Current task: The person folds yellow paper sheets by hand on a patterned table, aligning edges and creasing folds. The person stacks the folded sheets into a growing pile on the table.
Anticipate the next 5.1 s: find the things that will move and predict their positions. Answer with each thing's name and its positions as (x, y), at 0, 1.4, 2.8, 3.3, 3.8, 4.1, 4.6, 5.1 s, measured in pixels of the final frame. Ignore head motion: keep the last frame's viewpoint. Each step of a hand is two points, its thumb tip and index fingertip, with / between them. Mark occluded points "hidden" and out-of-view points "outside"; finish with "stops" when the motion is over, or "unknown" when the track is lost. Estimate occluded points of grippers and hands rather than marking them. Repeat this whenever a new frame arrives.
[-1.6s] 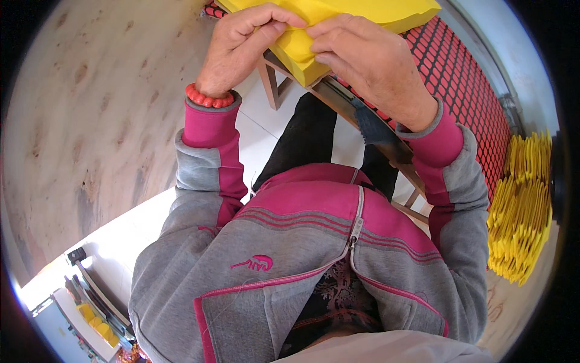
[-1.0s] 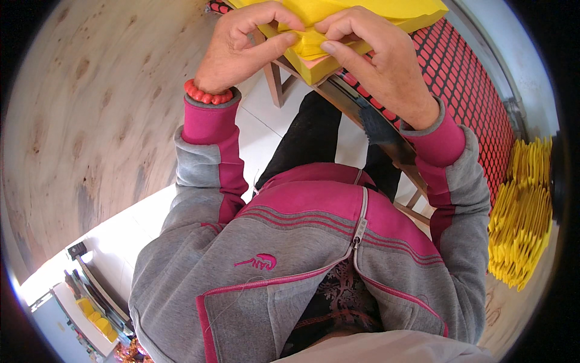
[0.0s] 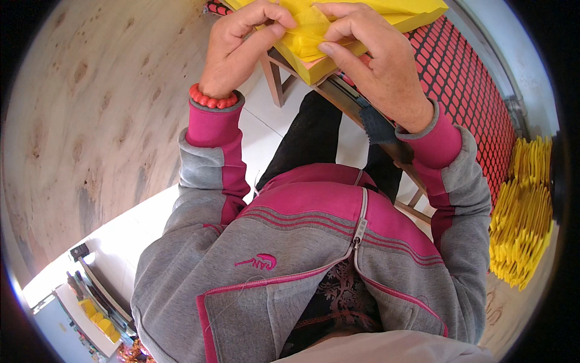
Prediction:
bunch of yellow paper sheets: (307, 20) (309, 19) (343, 13) (328, 7) (319, 7) (314, 11) (308, 16) (310, 17)
left hand: (274, 31)/(280, 20) (279, 35)/(281, 29) (282, 24)/(304, 23) (277, 24)/(299, 21) (279, 35)/(295, 21) (284, 37)/(284, 31) (281, 32)/(282, 24) (285, 32)/(286, 23)
right hand: (328, 47)/(336, 38) (327, 50)/(339, 36) (379, 144)/(381, 136) (336, 65)/(336, 52) (328, 49)/(328, 39) (329, 49)/(333, 35) (330, 48)/(334, 40) (333, 49)/(338, 37)

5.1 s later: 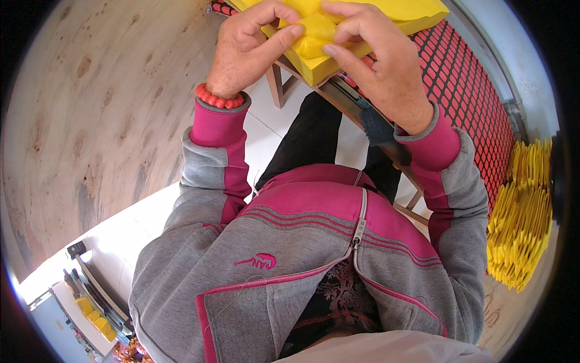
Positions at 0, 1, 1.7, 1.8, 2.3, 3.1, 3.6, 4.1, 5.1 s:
bunch of yellow paper sheets: (314, 19) (317, 19) (317, 20) (317, 20) (318, 19) (321, 26) (341, 17) (328, 9) (318, 16)
left hand: (289, 33)/(290, 24) (290, 31)/(286, 26) (277, 45)/(293, 33) (276, 46)/(293, 34) (289, 38)/(289, 31) (268, 17)/(277, 13) (276, 24)/(295, 20) (279, 25)/(299, 22) (286, 36)/(290, 27)
right hand: (335, 51)/(341, 39) (333, 50)/(339, 38) (333, 52)/(341, 41) (333, 53)/(341, 43) (337, 40)/(347, 30) (380, 146)/(381, 137) (379, 147)/(380, 137) (339, 63)/(338, 47) (335, 53)/(342, 44)

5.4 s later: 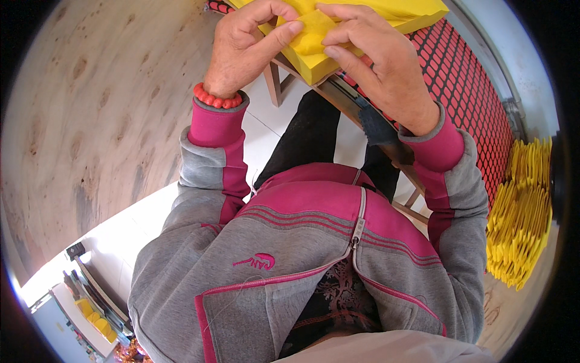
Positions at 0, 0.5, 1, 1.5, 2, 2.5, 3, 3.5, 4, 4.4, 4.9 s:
bunch of yellow paper sheets: (313, 19) (311, 20) (314, 20) (313, 20) (316, 19) (314, 22) (315, 20) (315, 23) (314, 21) (315, 19) (316, 32)
left hand: (285, 27)/(286, 20) (282, 35)/(288, 21) (288, 30)/(287, 23) (281, 35)/(288, 21) (289, 30)/(291, 22) (283, 32)/(286, 21) (292, 34)/(292, 24) (290, 33)/(291, 24) (284, 34)/(288, 24) (285, 41)/(289, 27) (271, 12)/(267, 5)
right hand: (332, 52)/(335, 40) (332, 52)/(340, 41) (333, 52)/(335, 38) (333, 50)/(338, 38) (333, 52)/(337, 36) (332, 52)/(339, 40) (334, 52)/(337, 37) (333, 52)/(339, 41) (331, 53)/(340, 42) (332, 51)/(339, 39) (351, 158)/(353, 144)

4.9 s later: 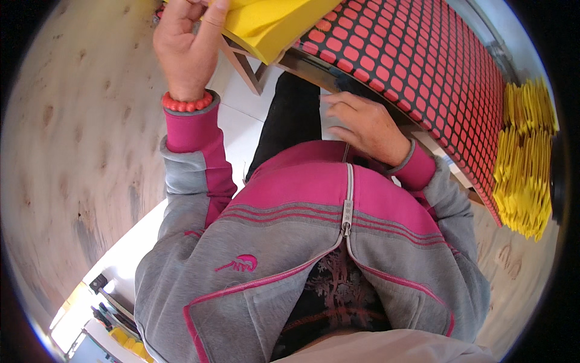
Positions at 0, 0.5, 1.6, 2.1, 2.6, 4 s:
bunch of yellow paper sheets: (261, 11) outside outside outside outside outside
left hand: (210, 5)/outside (216, 8)/(216, 5) (214, 20)/(240, 5) (233, 24)/(231, 19) (227, 22)/(228, 16) (232, 27)/(230, 16)
right hand: (333, 130)/(332, 116) (361, 99)/(364, 92) (277, 27)/(272, 14) (272, 23)/(273, 4) (276, 25)/(279, 13) (277, 27)/(283, 11)

